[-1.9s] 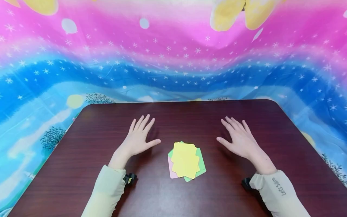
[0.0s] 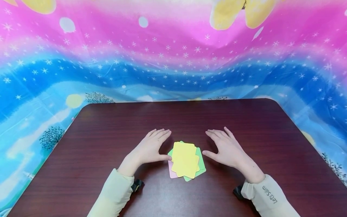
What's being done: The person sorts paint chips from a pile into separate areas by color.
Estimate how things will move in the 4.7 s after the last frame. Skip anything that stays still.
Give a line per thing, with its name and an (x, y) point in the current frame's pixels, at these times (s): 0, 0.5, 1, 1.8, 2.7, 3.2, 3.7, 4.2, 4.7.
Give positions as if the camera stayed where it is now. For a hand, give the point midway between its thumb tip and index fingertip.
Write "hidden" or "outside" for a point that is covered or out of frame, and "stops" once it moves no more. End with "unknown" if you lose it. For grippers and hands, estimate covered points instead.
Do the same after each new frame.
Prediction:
yellow paint chip: (185, 159) (185, 159) (185, 159) (185, 159) (186, 159) (186, 159) (187, 159) (192, 155) (198, 147)
left hand: (173, 146) (175, 149) (176, 152) (180, 159) (181, 164) (181, 163) (182, 161) (188, 155) (193, 148)
right hand: (207, 143) (205, 147) (201, 151) (197, 159) (195, 168) (196, 169) (197, 165) (202, 159) (209, 152)

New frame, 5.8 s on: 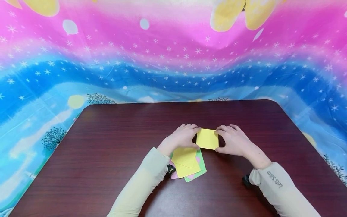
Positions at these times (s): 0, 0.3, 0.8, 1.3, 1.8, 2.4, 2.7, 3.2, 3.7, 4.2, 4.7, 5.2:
yellow paint chip: (208, 139) (209, 138) (212, 136) (216, 136) (218, 136) (218, 137) (218, 137) (218, 136) stops
left hand: (202, 139) (204, 138) (208, 136) (211, 137) (213, 137) (213, 140) (213, 139) (210, 139) (202, 138) (196, 139) (189, 141) (186, 143)

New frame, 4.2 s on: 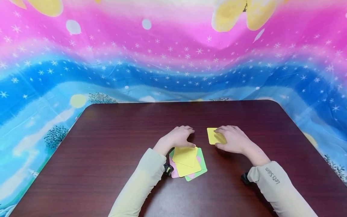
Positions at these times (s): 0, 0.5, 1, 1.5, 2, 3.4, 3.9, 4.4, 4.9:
yellow paint chip: (185, 156) (185, 156) (185, 156) (185, 156) (185, 156) (186, 153) (187, 149) (194, 147) (199, 144)
left hand: (197, 139) (190, 140) (187, 143) (185, 148) (184, 152) (183, 156) (184, 154) (188, 151) (194, 149)
right hand: (218, 138) (211, 141) (206, 144) (201, 147) (198, 152) (194, 159) (196, 156) (200, 154) (207, 151)

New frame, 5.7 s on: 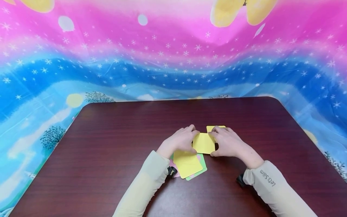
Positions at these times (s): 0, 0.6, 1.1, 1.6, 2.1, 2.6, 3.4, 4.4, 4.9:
yellow paint chip: (204, 143) (209, 140) (212, 139) (214, 136) stops
left hand: (200, 143) (205, 139) (207, 139) (209, 138) (211, 138) (213, 138) (213, 139) (205, 135) (200, 137)
right hand: (212, 145) (216, 141) (219, 140) (221, 138) (224, 137) (226, 136) (225, 137) (224, 136) (217, 136)

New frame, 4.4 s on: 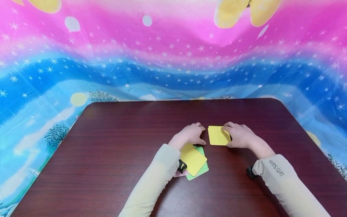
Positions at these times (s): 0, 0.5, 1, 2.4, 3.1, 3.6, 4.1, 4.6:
yellow paint chip: (192, 158) (192, 158) (192, 158) (190, 156) (187, 152) (187, 152) (187, 152) (190, 150)
left hand: (208, 136) (202, 138) (200, 139) (186, 152) (182, 157) (181, 157) (181, 156) (185, 154)
right hand: (226, 137) (219, 137) (212, 139) (196, 152) (193, 153) (192, 153) (192, 153) (197, 151)

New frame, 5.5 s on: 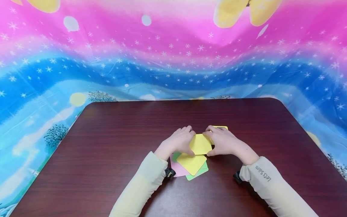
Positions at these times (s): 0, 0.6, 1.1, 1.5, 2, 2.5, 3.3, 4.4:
yellow paint chip: (201, 145) (208, 140) (213, 137) (217, 135) (220, 134) (221, 135) (220, 135) (218, 136)
left hand: (196, 146) (204, 142) (209, 139) (212, 136) (216, 137) (217, 136) (216, 138) (208, 137)
right hand: (207, 146) (214, 142) (218, 138) (222, 134) (226, 135) (228, 135) unknown

